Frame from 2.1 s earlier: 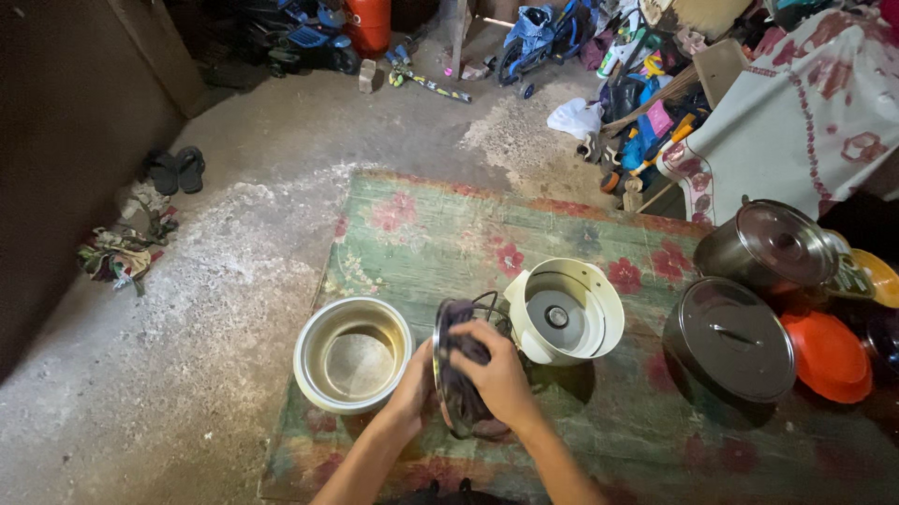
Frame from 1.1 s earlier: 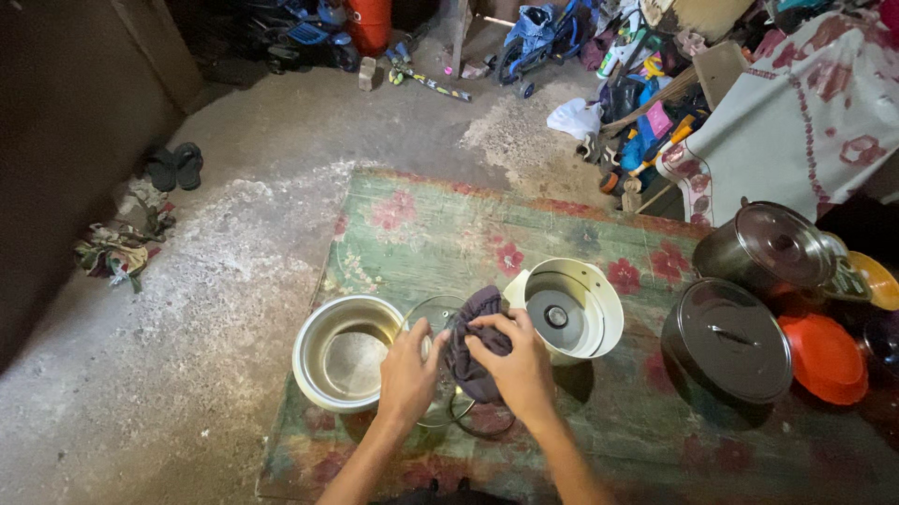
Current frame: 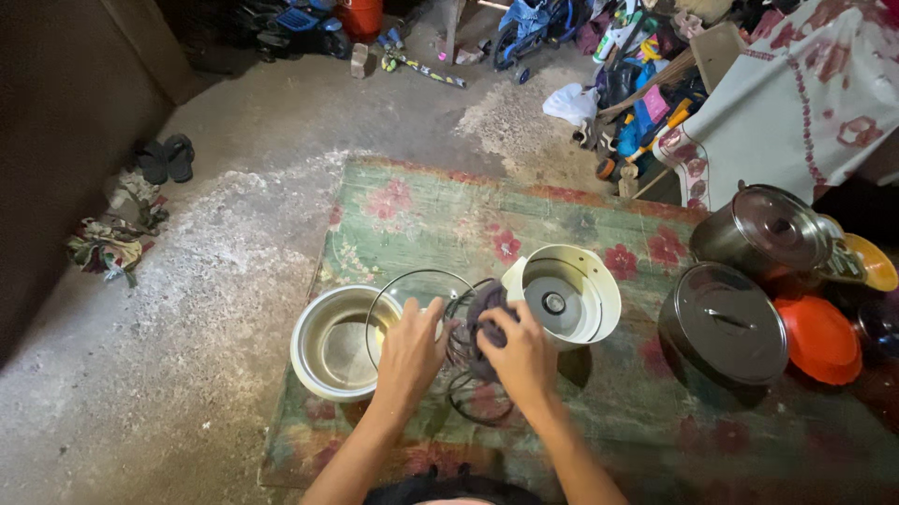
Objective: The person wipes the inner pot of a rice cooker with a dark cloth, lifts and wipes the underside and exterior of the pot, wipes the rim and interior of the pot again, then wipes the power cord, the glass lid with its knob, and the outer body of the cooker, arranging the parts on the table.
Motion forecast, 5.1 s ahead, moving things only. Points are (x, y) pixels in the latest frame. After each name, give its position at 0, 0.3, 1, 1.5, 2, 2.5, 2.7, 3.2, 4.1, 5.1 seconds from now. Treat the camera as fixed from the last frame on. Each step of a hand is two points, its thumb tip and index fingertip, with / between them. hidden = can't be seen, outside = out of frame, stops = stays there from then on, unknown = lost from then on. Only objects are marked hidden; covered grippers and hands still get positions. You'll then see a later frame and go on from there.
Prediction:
glass lid with cream knob: (424, 325) (426, 321) (457, 344) (431, 324) (425, 313) (437, 307) (442, 315) (439, 351) (443, 320) (448, 329)
dark cloth: (486, 328) (471, 354) (480, 295) (480, 311) (466, 369) (465, 360) (477, 365) (513, 359) (483, 374) (509, 329)
left hand: (454, 325)/(438, 310) (448, 314)/(435, 299) (481, 369)/(478, 347) (449, 334)/(449, 312) (445, 305)/(425, 301) (431, 288)/(419, 298) (437, 297)/(429, 311) (436, 294)/(439, 292) (377, 290)/(392, 291) (383, 303)/(395, 305)
right hand: (480, 337)/(485, 322) (459, 382)/(461, 355) (472, 304)/(470, 286) (475, 321)/(475, 300) (469, 341)/(487, 326) (454, 359)/(489, 330) (474, 345)/(483, 326) (503, 350)/(492, 330) (490, 350)/(489, 332) (492, 345)/(502, 322)

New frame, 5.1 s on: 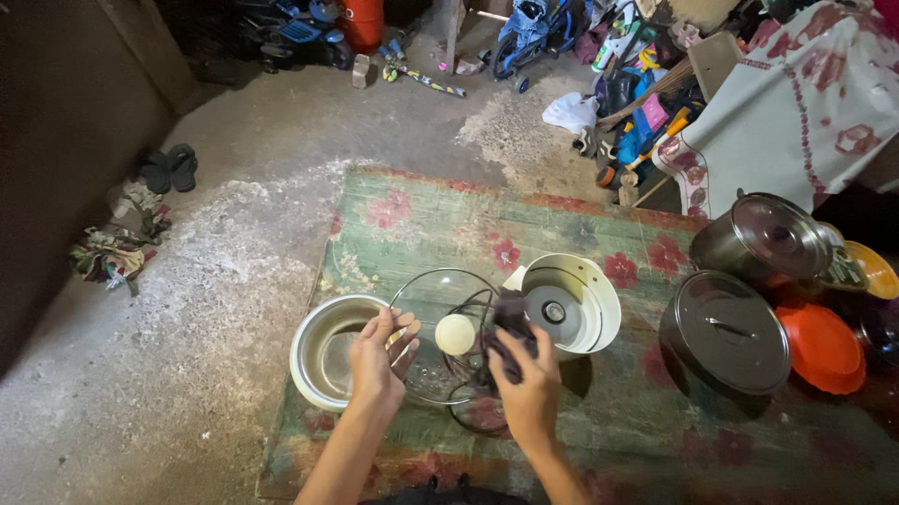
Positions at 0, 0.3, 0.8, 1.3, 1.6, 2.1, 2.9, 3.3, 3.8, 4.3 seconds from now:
glass lid with cream knob: (449, 337) (452, 331) (451, 338) (440, 332) (450, 336) (444, 333) (464, 366) (453, 353) (439, 317) (449, 310)
dark cloth: (510, 337) (501, 371) (510, 383) (525, 349) (504, 319) (478, 382) (477, 327) (504, 334) (477, 389) (479, 389)
left hand: (384, 311)/(396, 312) (387, 303)/(400, 304) (388, 295)/(401, 301) (382, 300)/(394, 304) (386, 309)/(398, 312) (385, 320)/(393, 321) (446, 323)/(454, 331) (413, 304)/(423, 312) (372, 310)/(385, 311) (386, 330)/(398, 330)
right hand: (493, 353)/(503, 330) (535, 341)/(504, 333) (520, 358)/(495, 337) (513, 330)/(527, 321) (488, 326)/(500, 302) (442, 386)/(452, 354) (470, 337)/(460, 303) (497, 317)/(508, 304) (490, 347)/(481, 351) (492, 347)/(485, 347)

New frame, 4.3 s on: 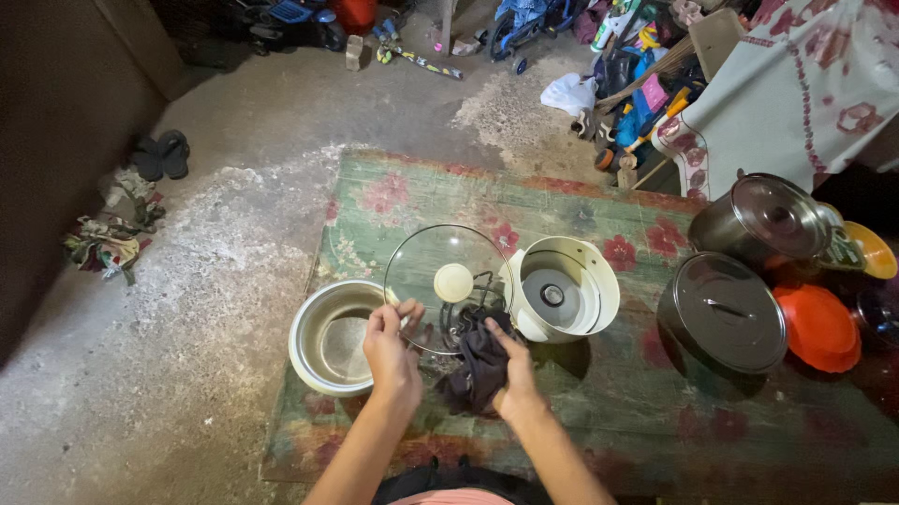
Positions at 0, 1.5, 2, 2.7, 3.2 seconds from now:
glass lid with cream knob: (448, 288) (448, 346) (462, 345) (477, 400) (481, 399)
dark cloth: (478, 365) (516, 358) (500, 403) (527, 434) (535, 431)
left hand: (386, 308)/(398, 308) (408, 293)/(417, 313) (403, 323)/(420, 330) (405, 388)/(412, 382) (407, 413)/(413, 406)
right hand: (491, 323)/(483, 324) (497, 333)/(493, 329) (507, 372)/(500, 370) (519, 407)/(510, 408) (521, 406)/(514, 406)

